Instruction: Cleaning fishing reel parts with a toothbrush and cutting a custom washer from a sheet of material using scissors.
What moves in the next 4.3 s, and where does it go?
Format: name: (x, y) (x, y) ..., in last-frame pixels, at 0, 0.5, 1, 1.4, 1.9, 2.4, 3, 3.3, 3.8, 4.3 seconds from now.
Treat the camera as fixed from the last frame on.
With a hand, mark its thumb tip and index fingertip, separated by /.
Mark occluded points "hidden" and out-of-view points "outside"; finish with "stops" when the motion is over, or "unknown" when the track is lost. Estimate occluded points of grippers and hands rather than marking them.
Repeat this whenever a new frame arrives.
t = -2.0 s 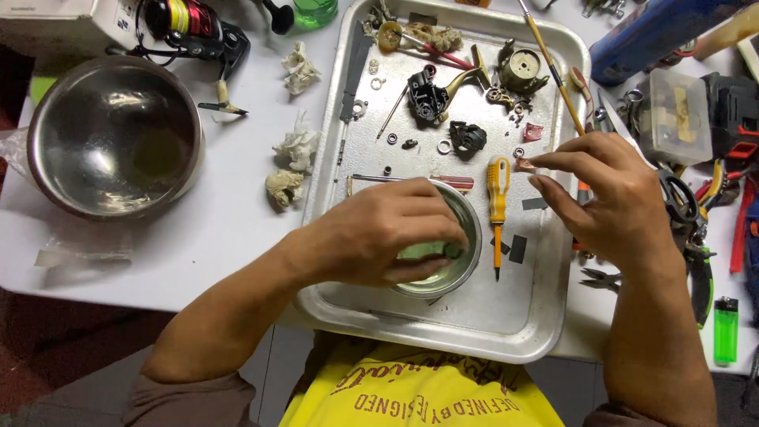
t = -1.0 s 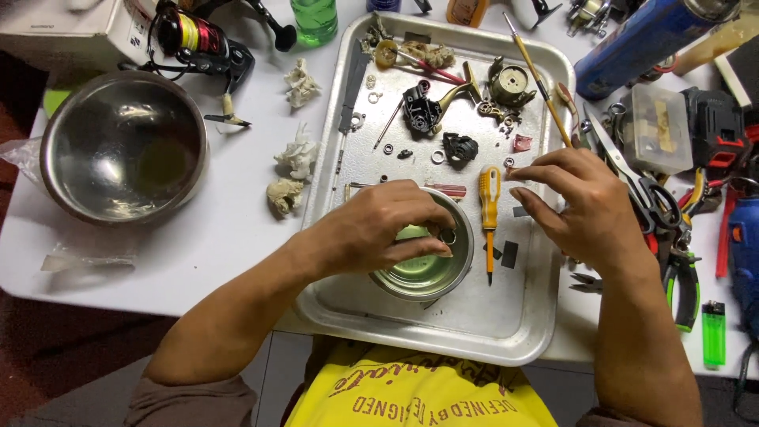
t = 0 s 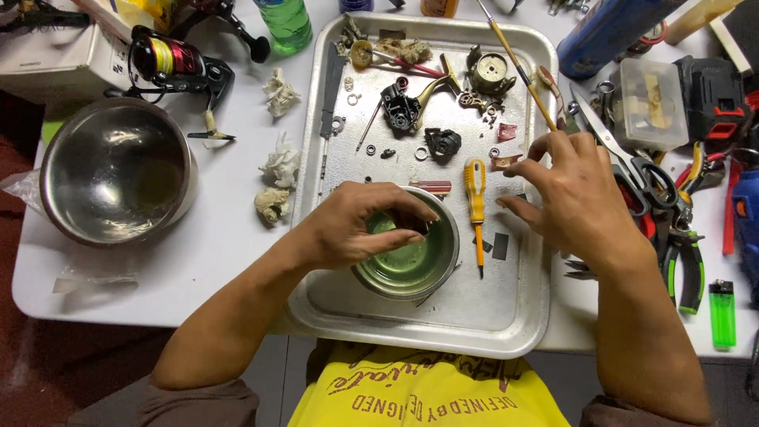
crumpled white tissue: (279, 94) (279, 94) (279, 94) (279, 94) (272, 92) (398, 112) (444, 228) (436, 238) stops
crumpled white tissue: (280, 164) (280, 164) (260, 151) (270, 165) stops
left hand: (417, 240)/(431, 218) (412, 281)/(423, 260) (402, 269)/(414, 245) (412, 276)/(410, 260) (410, 271)/(410, 258) (414, 236)/(420, 207) (436, 245)/(448, 236) (421, 248)/(431, 231) (424, 236)/(429, 212) (428, 240)/(433, 218)
right hand: (501, 205)/(506, 166) (386, 176)/(372, 146) (270, 152)/(272, 137) (276, 170)/(258, 143) (268, 91)/(273, 84) (409, 119)/(420, 111) (440, 242)/(427, 230) (439, 244)/(432, 237) (446, 243)/(438, 217) (438, 250)/(433, 241)

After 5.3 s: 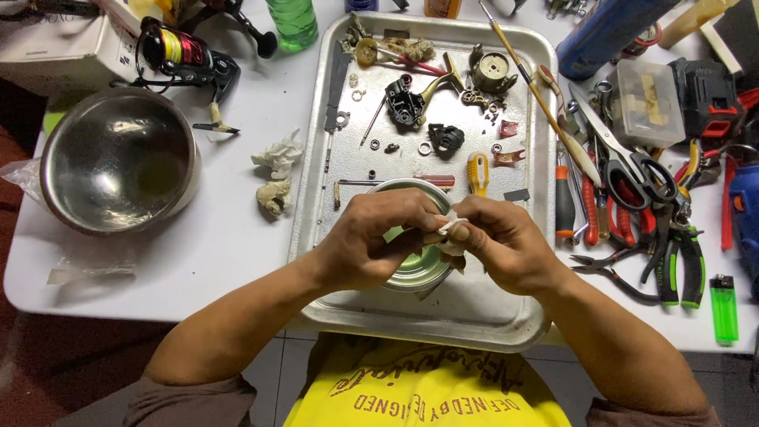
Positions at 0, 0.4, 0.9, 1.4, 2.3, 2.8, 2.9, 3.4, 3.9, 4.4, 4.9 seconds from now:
small metal ball bearing: hidden hidden hidden (442, 218) (498, 173) (482, 189) (474, 194) (441, 211) (430, 193) (427, 190) (421, 187)
crumpled white tissue: (449, 231) (448, 226) (444, 222) (429, 218) (273, 88) (292, 115) stops
small dark grey sandpaper strip: (516, 195) (516, 195) (516, 195) (516, 195) (516, 195) (516, 195) (516, 195) (516, 195) (516, 195) (516, 195) (515, 172)
left hand: (440, 230)/(442, 238) (437, 224)/(441, 217) (434, 221)/(437, 200) (429, 214)/(431, 182) (272, 85)/(275, 74) (396, 159)/(384, 141) (435, 206)/(427, 177) (443, 217)/(441, 192) (432, 210)/(435, 186) (427, 204)/(444, 187) (413, 191)/(438, 192)
right hand: (454, 224)/(448, 237) (452, 234)/(442, 238) (449, 235)/(451, 207) (443, 231)/(439, 199) (516, 170)/(485, 173) (498, 191)/(472, 186) (492, 196)/(463, 193) (464, 211)/(445, 198) (521, 206)/(524, 180) (523, 205)/(529, 185) (515, 180)/(525, 170)

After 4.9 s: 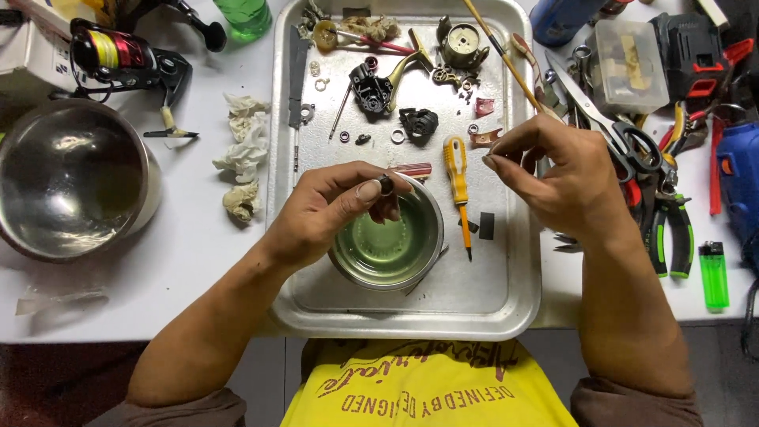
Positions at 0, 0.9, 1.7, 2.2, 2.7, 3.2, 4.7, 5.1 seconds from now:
small metal ball bearing: (385, 185) (416, 230) (415, 239) (410, 231) (417, 238) (416, 235) (417, 236) (413, 231)
small dark grey sandpaper strip: (490, 155) (415, 232) (433, 231) (444, 230) (439, 233) (433, 235) hidden hidden
left hand: (375, 191)/(406, 187) (417, 241)/(421, 221) (414, 251)/(422, 223) (411, 251)/(413, 222) (415, 251)/(423, 224) (415, 252)/(423, 225) (417, 251)/(428, 229) (416, 246)/(426, 226)
right hand: (491, 164)/(500, 152) (437, 238)/(427, 224) (437, 245)/(423, 236) (464, 234)/(458, 218) (441, 240)/(428, 227) (457, 232)/(449, 220) (425, 230)/(420, 229) (422, 229)/(416, 226)

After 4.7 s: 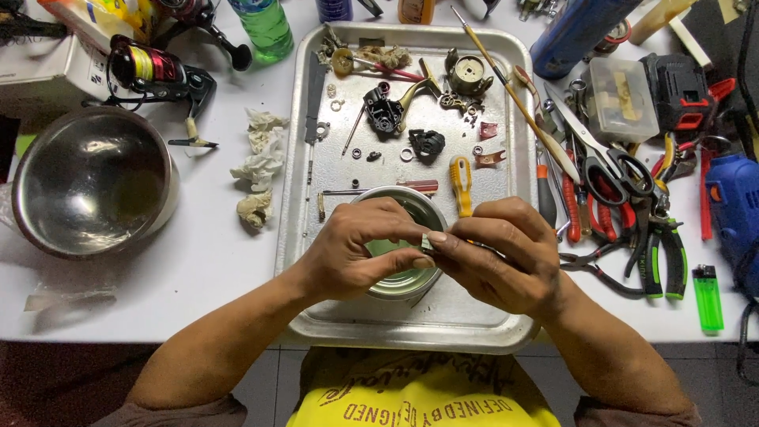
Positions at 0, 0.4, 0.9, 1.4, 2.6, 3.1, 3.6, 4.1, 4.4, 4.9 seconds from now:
small dark grey sandpaper strip: hidden hidden hidden hidden hidden hidden hidden (451, 220) (441, 232) (435, 232)
left hand: (425, 258)/(436, 238) (424, 253)/(435, 236) (424, 254)/(435, 235) (422, 255)/(432, 237) (424, 250)/(432, 230) (424, 254)/(431, 240) (422, 248)/(433, 232) (424, 243)/(432, 220) (424, 243)/(432, 221) (426, 243)/(438, 225)
right hand: (434, 237)/(431, 235) (432, 236)/(427, 232) (454, 236)/(433, 239) (454, 235)/(429, 239) (465, 238)/(441, 239) (457, 239)/(432, 244) (455, 240)/(430, 242) (470, 219)/(456, 216) (459, 235)/(450, 205) (436, 238)/(443, 227)

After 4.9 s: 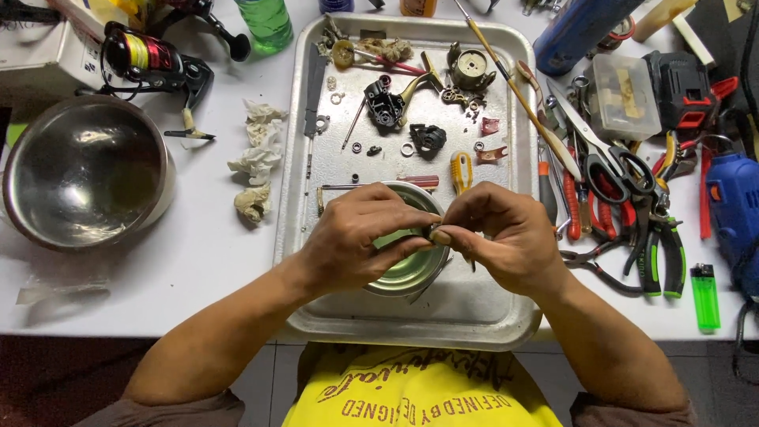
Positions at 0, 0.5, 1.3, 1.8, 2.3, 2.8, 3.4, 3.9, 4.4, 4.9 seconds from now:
small dark grey sandpaper strip: (436, 228) (437, 229) (438, 240) (446, 240) (449, 232) hidden hidden hidden (437, 232) (438, 231)
right hand: (438, 234)/(445, 223) (437, 237)/(443, 229) (437, 248)/(443, 240) (451, 243)/(457, 236) (457, 233)/(460, 227) (438, 236)/(446, 228) (441, 234)/(449, 231) (461, 218)/(467, 213) (440, 233)/(449, 227) (442, 233)/(447, 229)

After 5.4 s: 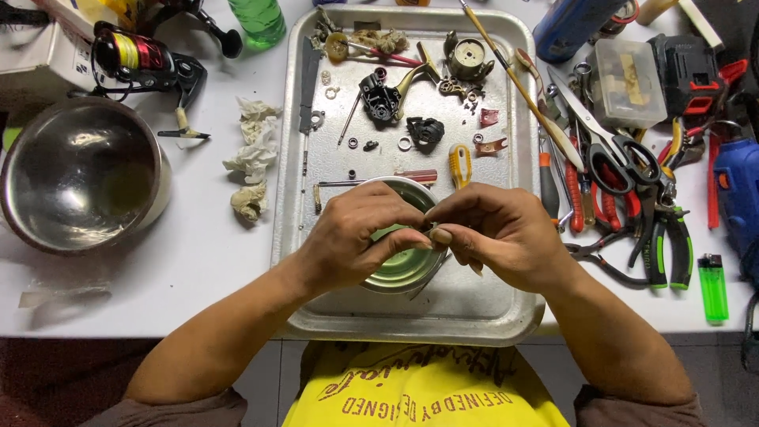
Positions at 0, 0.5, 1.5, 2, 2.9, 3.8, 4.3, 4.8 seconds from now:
small metal ball bearing: (428, 230) (429, 237) (429, 252) (429, 256) (429, 251) (427, 244) (430, 240) (430, 250)
small dark grey sandpaper strip: (433, 227) (432, 234) (431, 251) (430, 256) (430, 250) (429, 244) (431, 238) (431, 247)
left hand: (426, 237)/(433, 226) (423, 236)/(434, 228) (426, 250)/(440, 246) (429, 257)/(439, 256) (426, 247)/(436, 247) (422, 245)/(439, 249) (421, 239)/(435, 236) (425, 255)/(439, 247)
right hand: (438, 232)/(430, 219) (438, 237)/(431, 224) (437, 253)/(432, 251) (436, 255)/(434, 259) (432, 249)/(432, 251) (449, 233)/(432, 232) (437, 243)/(430, 224) (438, 248)/(431, 248)

